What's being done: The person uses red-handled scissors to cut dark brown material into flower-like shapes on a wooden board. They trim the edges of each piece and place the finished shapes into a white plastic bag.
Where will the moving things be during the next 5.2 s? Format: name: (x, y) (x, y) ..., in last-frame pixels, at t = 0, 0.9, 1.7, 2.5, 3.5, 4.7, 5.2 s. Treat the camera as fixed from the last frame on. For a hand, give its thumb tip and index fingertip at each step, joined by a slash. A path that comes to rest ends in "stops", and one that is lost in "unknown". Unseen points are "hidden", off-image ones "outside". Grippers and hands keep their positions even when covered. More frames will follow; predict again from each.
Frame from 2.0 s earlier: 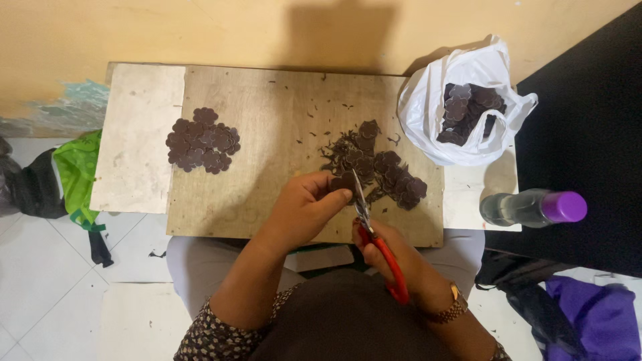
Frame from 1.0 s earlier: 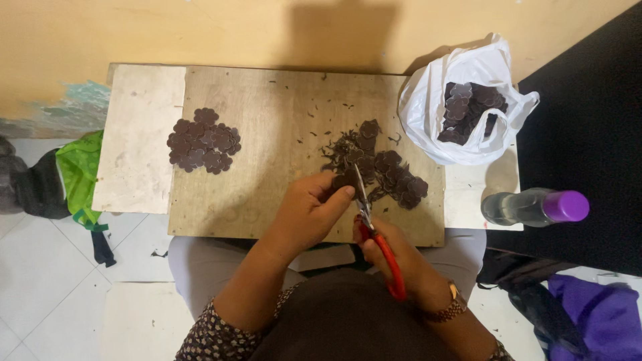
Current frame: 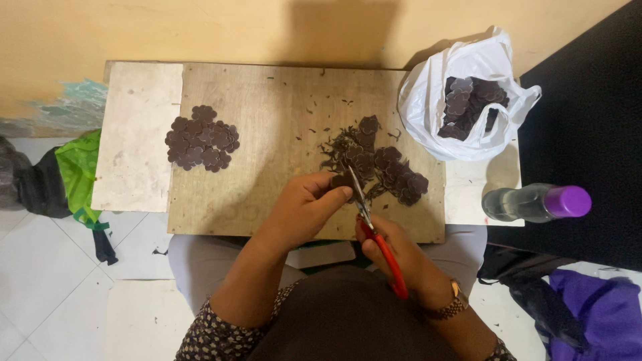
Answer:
red-handled scissors: (368, 225) (376, 227) (381, 226) (384, 224) (381, 226) (382, 203) (386, 200)
dark brown flower-shaped piece: (342, 183) (355, 189) (363, 191) (362, 194) (358, 197) (329, 173) (294, 185)
left hand: (346, 191)/(354, 195) (356, 195)/(355, 191) (361, 197)/(362, 192) (365, 200)/(365, 195) (359, 199)/(361, 197) (347, 184)/(345, 165) (317, 186)/(281, 162)
right hand: (365, 243)/(367, 246) (375, 248)/(363, 240) (380, 252)/(358, 228) (382, 246)/(363, 232) (380, 247)/(371, 245) (369, 213)/(375, 220) (369, 211)/(376, 214)

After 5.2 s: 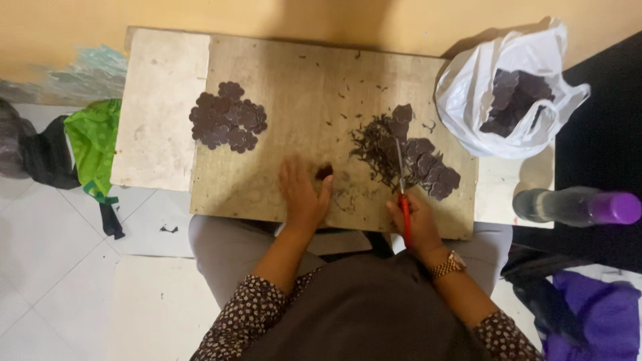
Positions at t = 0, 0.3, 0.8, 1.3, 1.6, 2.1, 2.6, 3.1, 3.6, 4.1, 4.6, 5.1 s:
red-handled scissors: (403, 193) (441, 194) (451, 190) (442, 190) (439, 190) (442, 188) (435, 201) (435, 191) (444, 186) (454, 177) (453, 172) (451, 173)
dark brown flower-shaped piece: (324, 172) (317, 160) stops
heap of brown pieces and trimmings: (406, 154) (406, 154) (407, 154) (408, 149) (409, 156) (404, 172) (404, 172) (411, 175) (414, 170) (426, 168) (438, 187) (438, 187)
left hand: (335, 173)/(299, 147) (356, 211)/(308, 164) (407, 184)/(376, 129) (399, 146)/(359, 104) (415, 145)/(393, 94) (380, 134)/(350, 105) (386, 89)/(360, 55) (431, 162)/(431, 130) (376, 218)/(375, 150) (411, 191)/(400, 135) (312, 156)/(294, 141) (316, 148)/(301, 130)
right hand: (385, 202)/(391, 206) (414, 198)/(417, 202) (420, 193)/(422, 197) (415, 188)/(415, 195) (410, 186)/(416, 191) (416, 187)/(420, 191) (409, 199)/(415, 200) (410, 189)/(417, 188) (416, 182)/(417, 187) (425, 174)/(428, 174) (425, 169)/(431, 170) (422, 169)/(430, 170)

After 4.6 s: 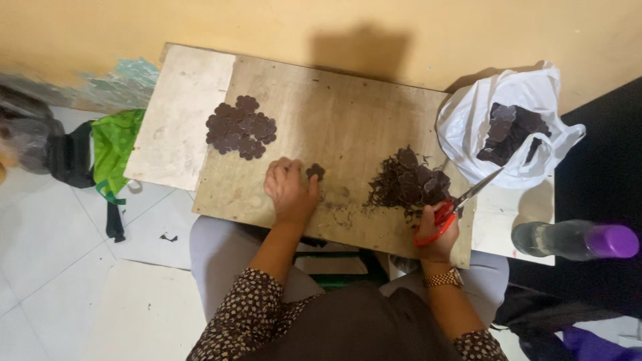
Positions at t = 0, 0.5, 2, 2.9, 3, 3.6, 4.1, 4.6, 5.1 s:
red-handled scissors: (454, 205) (453, 205) (501, 169) (510, 189) (506, 187) (394, 204) (453, 203) (480, 204) (486, 210)
dark brown flower-shaped piece: (315, 172) (317, 173) hidden (425, 186) (415, 185) (383, 169) (412, 189) (409, 193) (415, 196)
left hand: (316, 176)/(301, 160) (320, 169)/(309, 150) (356, 288)/(355, 270) (405, 188)/(403, 180) (391, 179)/(391, 173) (370, 171)/(372, 166) (405, 193)/(409, 178) (407, 203)/(418, 180) (407, 204)/(413, 187)
right hand: (427, 199)/(433, 201) (424, 199)/(431, 200) (426, 176)/(445, 175) (431, 191)/(453, 189) (435, 196)/(448, 195) (370, 236)/(368, 208) (409, 213)/(412, 202) (419, 214)/(435, 210) (422, 219)/(442, 214)

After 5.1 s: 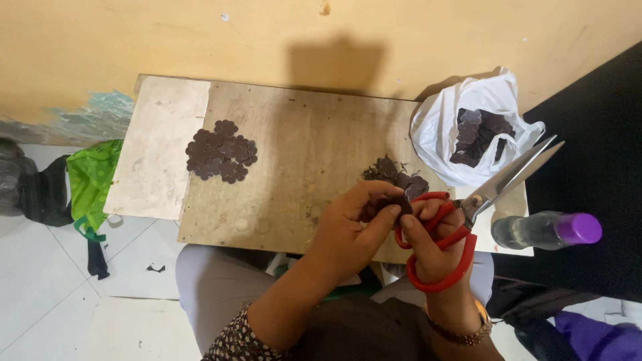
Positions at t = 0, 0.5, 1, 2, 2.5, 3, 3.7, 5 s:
red-handled scissors: (467, 209) (438, 175) (413, 163) (565, 149) (552, 148) (479, 182) (438, 200) (439, 208)
dark brown flower-shaped piece: (398, 205) (362, 201) (350, 182) (454, 166) (439, 163) (431, 156) (416, 159) (418, 165)
left hand: (393, 211)/(396, 194) (363, 210)/(358, 176) (340, 191)/(342, 164) (433, 171)/(434, 173) (421, 169)/(425, 161) (421, 163)/(421, 152) (418, 163)/(418, 155) (421, 173)/(413, 146)
right hand: (409, 223)/(426, 216) (382, 199)/(398, 189) (367, 183)/(384, 176) (482, 164)/(504, 159) (464, 166)/(492, 160) (437, 210)/(439, 203) (416, 238)/(411, 210) (430, 241)/(416, 217)

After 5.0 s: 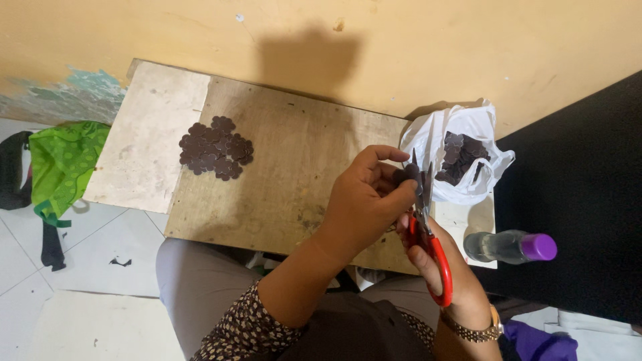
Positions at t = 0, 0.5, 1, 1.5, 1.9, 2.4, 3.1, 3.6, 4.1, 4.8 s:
dark brown flower-shaped piece: (409, 178) (409, 178) (409, 179) (404, 180) (402, 179) (409, 186) (421, 193) (417, 193) (418, 189) (413, 188)
left hand: (412, 186)/(405, 161) (412, 185)/(403, 156) (412, 186)/(401, 154) (408, 188)/(396, 156) (404, 189)/(391, 159) (408, 193)/(401, 181) (418, 195)/(414, 192) (411, 194)/(411, 192) (416, 189)/(416, 188) (411, 188)/(411, 183)
right hand: (414, 249)/(399, 226) (429, 244)/(401, 220) (430, 243)/(398, 234) (428, 243)/(396, 237) (424, 242)/(394, 238) (426, 247)/(390, 230) (434, 249)/(394, 238) (429, 255)/(399, 216) (425, 238)/(394, 226) (422, 235)/(396, 236)

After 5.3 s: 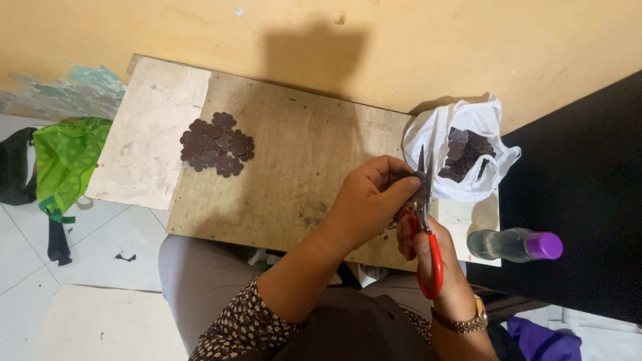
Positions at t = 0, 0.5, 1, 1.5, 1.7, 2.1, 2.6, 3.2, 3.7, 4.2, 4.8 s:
dark brown flower-shaped piece: (414, 183) (404, 179) (399, 175) (407, 175) (408, 176) (407, 177) (406, 177) (406, 174) (408, 169) (410, 172) (411, 175)
left hand: (415, 182)/(414, 178) (412, 179)/(410, 175) (408, 177)/(408, 175) (416, 177)/(415, 176) (417, 179)/(416, 176) (417, 180)/(416, 177) (416, 180)/(415, 176) (414, 180)/(411, 174) (405, 171)/(408, 169) (409, 177)/(409, 173) (408, 179)/(409, 176)

